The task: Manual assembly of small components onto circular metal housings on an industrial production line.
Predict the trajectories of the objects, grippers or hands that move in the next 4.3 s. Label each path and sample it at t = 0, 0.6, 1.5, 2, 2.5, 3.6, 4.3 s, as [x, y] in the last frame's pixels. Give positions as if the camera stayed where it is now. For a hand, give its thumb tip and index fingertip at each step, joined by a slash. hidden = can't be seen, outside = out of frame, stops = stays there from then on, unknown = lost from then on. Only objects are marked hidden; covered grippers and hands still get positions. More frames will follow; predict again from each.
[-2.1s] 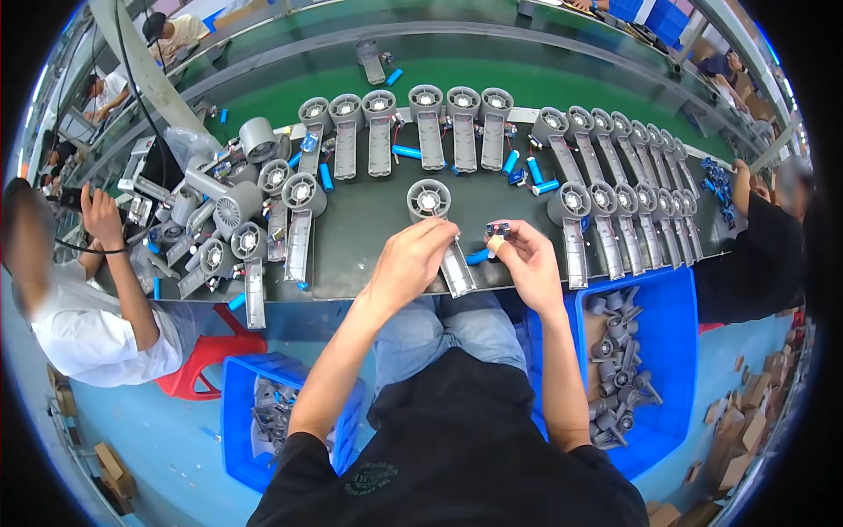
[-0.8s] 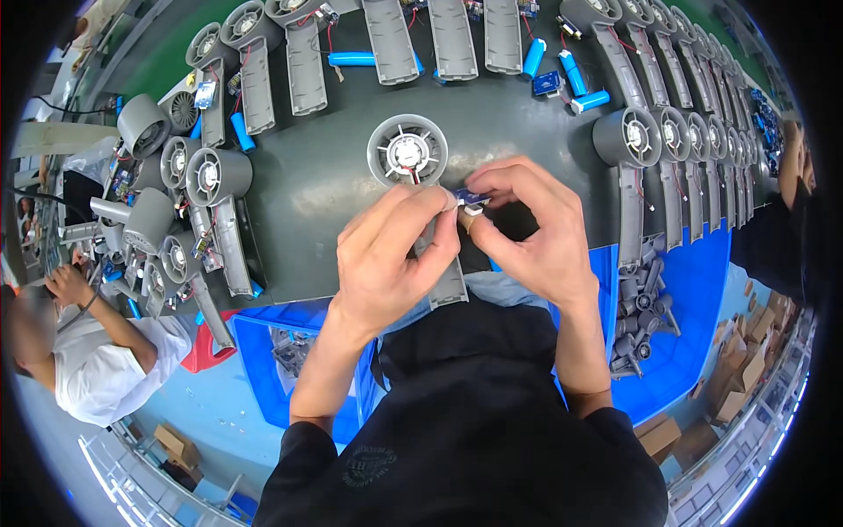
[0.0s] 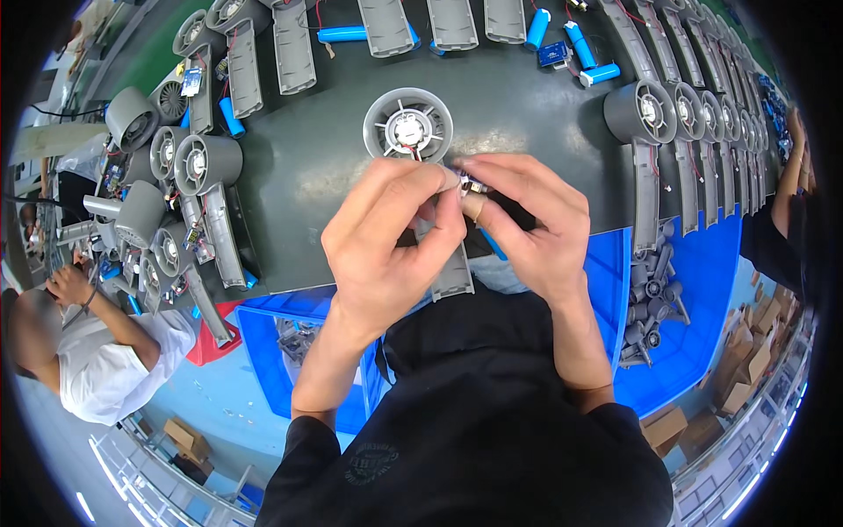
gray handheld fan housing: [419, 169] [417, 176] [420, 183] [423, 181] [424, 182] outside outside
circuit board with blue battery: [472, 183] [465, 173] [468, 172] [467, 174] [467, 179] outside outside
right hand: [474, 199]/[473, 162] [469, 194]/[470, 155] [468, 190]/[474, 159] [470, 192]/[475, 164] [473, 197]/[482, 170] outside outside

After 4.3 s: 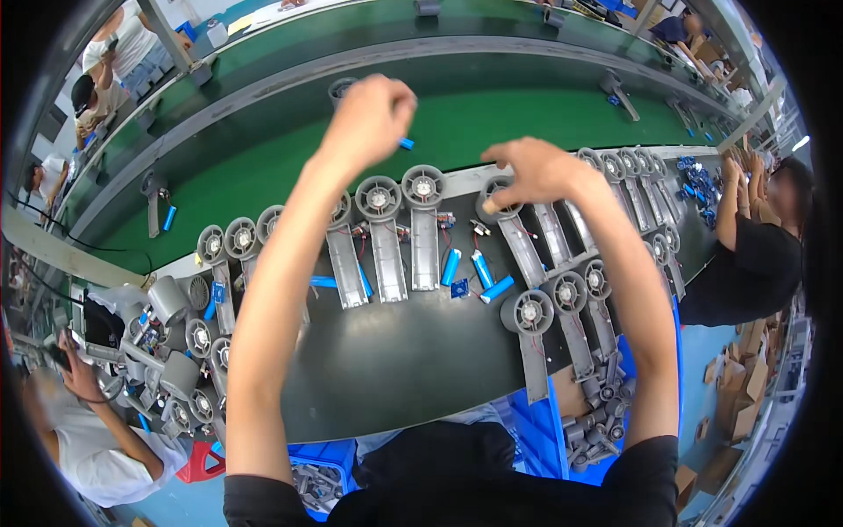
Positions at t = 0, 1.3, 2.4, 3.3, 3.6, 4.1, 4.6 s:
gray handheld fan housing: [512, 227] [512, 227] [396, 354] [387, 357] stops
circuit board with blue battery: [479, 244] [361, 391] [435, 367] [427, 369] [421, 368] [413, 369] [410, 371]
left hand: [412, 114]/[407, 104] [340, 392]/[342, 380] [397, 379]/[398, 364] [393, 381]/[393, 377] [401, 385]/[399, 381] stops
right hand: [486, 201]/[489, 157] [382, 390]/[374, 354] [431, 371]/[421, 356] [428, 380]/[418, 361] [425, 380]/[418, 358] [421, 385]/[410, 360] [415, 382]/[410, 360]

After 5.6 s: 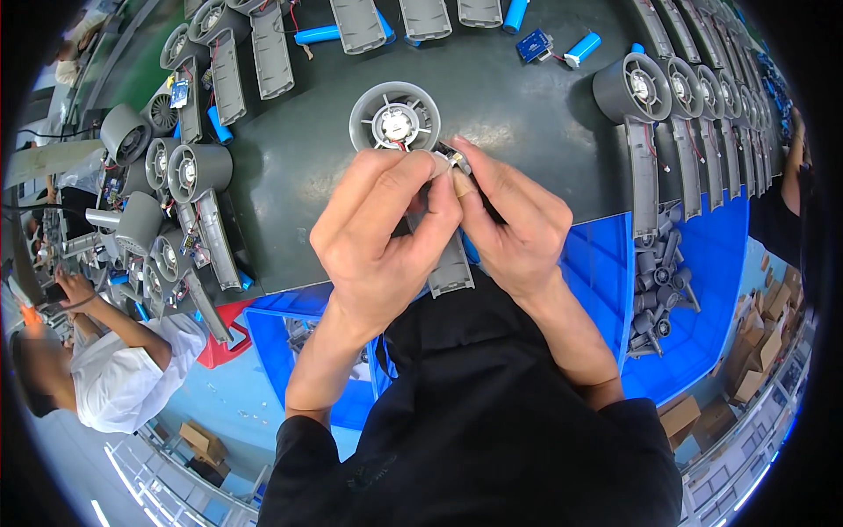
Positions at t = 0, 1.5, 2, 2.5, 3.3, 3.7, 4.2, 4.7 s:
gray handheld fan housing: [414, 174] [416, 170] [419, 172] [430, 174] outside outside stops
circuit board with blue battery: [453, 158] [455, 174] [455, 178] [471, 158] outside outside stops
circuit board with blue battery: hidden hidden hidden hidden outside outside outside [213, 100]
left hand: [436, 176]/[430, 161] [430, 189]/[434, 168] [438, 189]/[438, 173] [436, 159]/[383, 64] unknown
right hand: [458, 177]/[459, 136] [452, 191]/[458, 155] [458, 192]/[456, 160] [479, 179]/[466, 141] outside outside unknown

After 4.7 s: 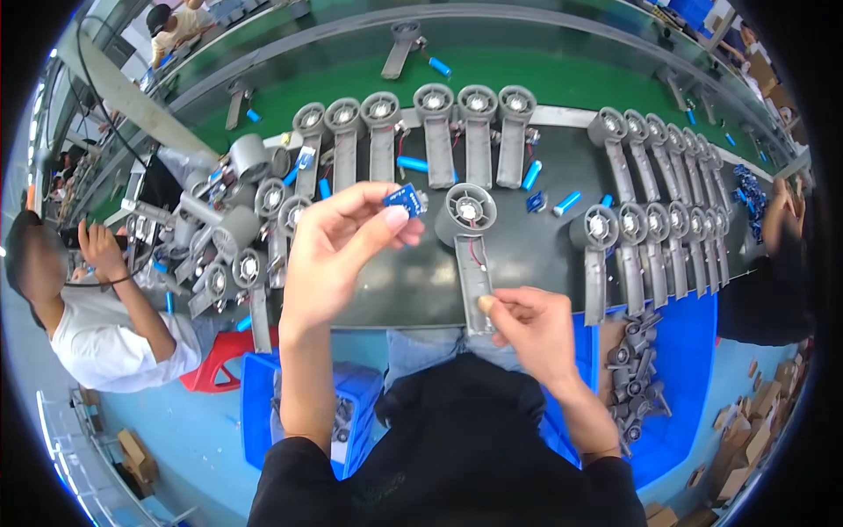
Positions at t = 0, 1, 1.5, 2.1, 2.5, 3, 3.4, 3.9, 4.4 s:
gray handheld fan housing: [470, 248] [437, 267] stops
circuit board with blue battery: [404, 202] [492, 267] [466, 259] [458, 265] [458, 264] [457, 267] [457, 269] [455, 270] hidden
left hand: [399, 212]/[410, 196] [442, 290]/[446, 274] [438, 275]/[437, 264] [445, 276]/[443, 265] [448, 276]/[446, 267] [446, 278]/[447, 271] [440, 280]/[443, 273] stops
right hand: [484, 301]/[485, 299] [504, 264]/[493, 264] [474, 269]/[470, 253] [461, 281]/[461, 257] [465, 279]/[464, 255] [465, 283]/[463, 259] stops

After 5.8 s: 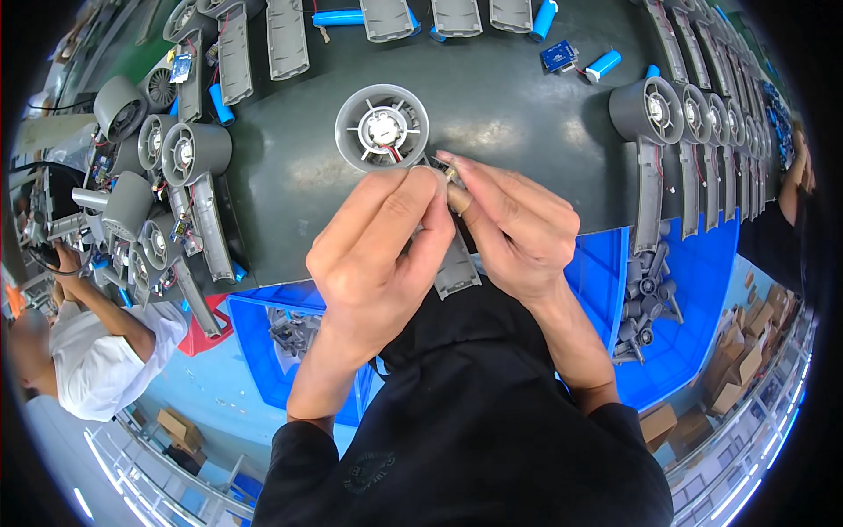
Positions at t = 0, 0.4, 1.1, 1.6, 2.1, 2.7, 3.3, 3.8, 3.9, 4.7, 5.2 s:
gray handheld fan housing: [407, 179] [402, 174] [397, 174] [401, 170] [425, 172] outside outside outside stops
gray handheld fan housing: hidden hidden hidden hidden hidden hidden hidden hidden hidden outside [399, 174]
circuit board with blue battery: [447, 171] [441, 167] [437, 166] [443, 160] [458, 166] hidden outside stops
circuit board with blue battery: hidden hidden hidden hidden hidden outside outside outside outside [591, 89] [462, 175]
left hand: [422, 196]/[425, 177] [421, 190]/[424, 170] [423, 186]/[426, 166] [433, 183]/[437, 163] [423, 162]/[355, 70] unknown
right hand: [450, 190]/[453, 160] [450, 189]/[452, 154] [451, 189]/[442, 150] [453, 188]/[447, 149] [473, 185]/[459, 143] outside outside outside outside [588, 110]/[573, 95] [472, 180]/[477, 155]

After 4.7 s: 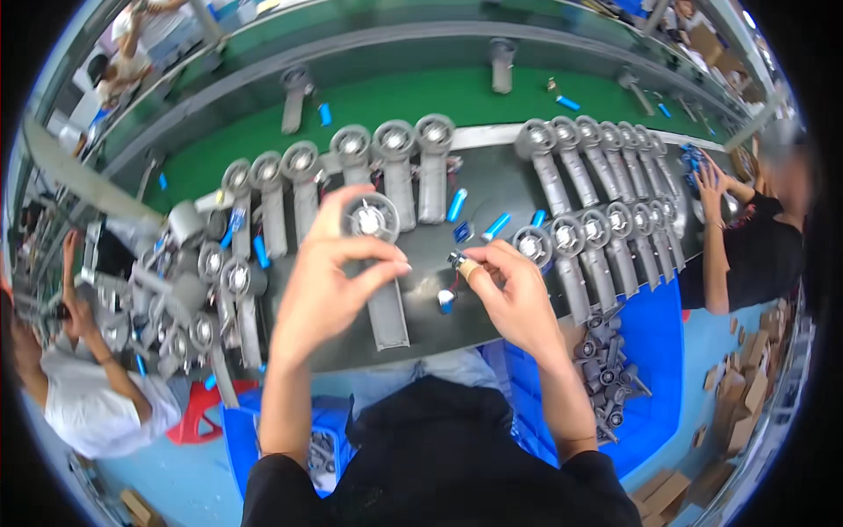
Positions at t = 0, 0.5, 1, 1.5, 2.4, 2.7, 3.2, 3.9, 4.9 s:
gray handheld fan housing: [378, 261] [365, 313] [356, 310] [360, 311] [368, 314] stops
circuit board with blue battery: [457, 261] [400, 314] [402, 305] [433, 295] [405, 305] [438, 291] [402, 298] stops
left hand: [398, 270]/[398, 253] [395, 322]/[396, 297] [391, 323]/[385, 306] [389, 313]/[387, 305] stops
right hand: [468, 269]/[464, 260] [410, 317]/[412, 303] [414, 302]/[408, 304] [444, 288]/[441, 276] [410, 297]/[411, 304] [456, 301]/[457, 281] [419, 308]/[408, 287] [407, 312]/[401, 288] [403, 310]/[400, 291]

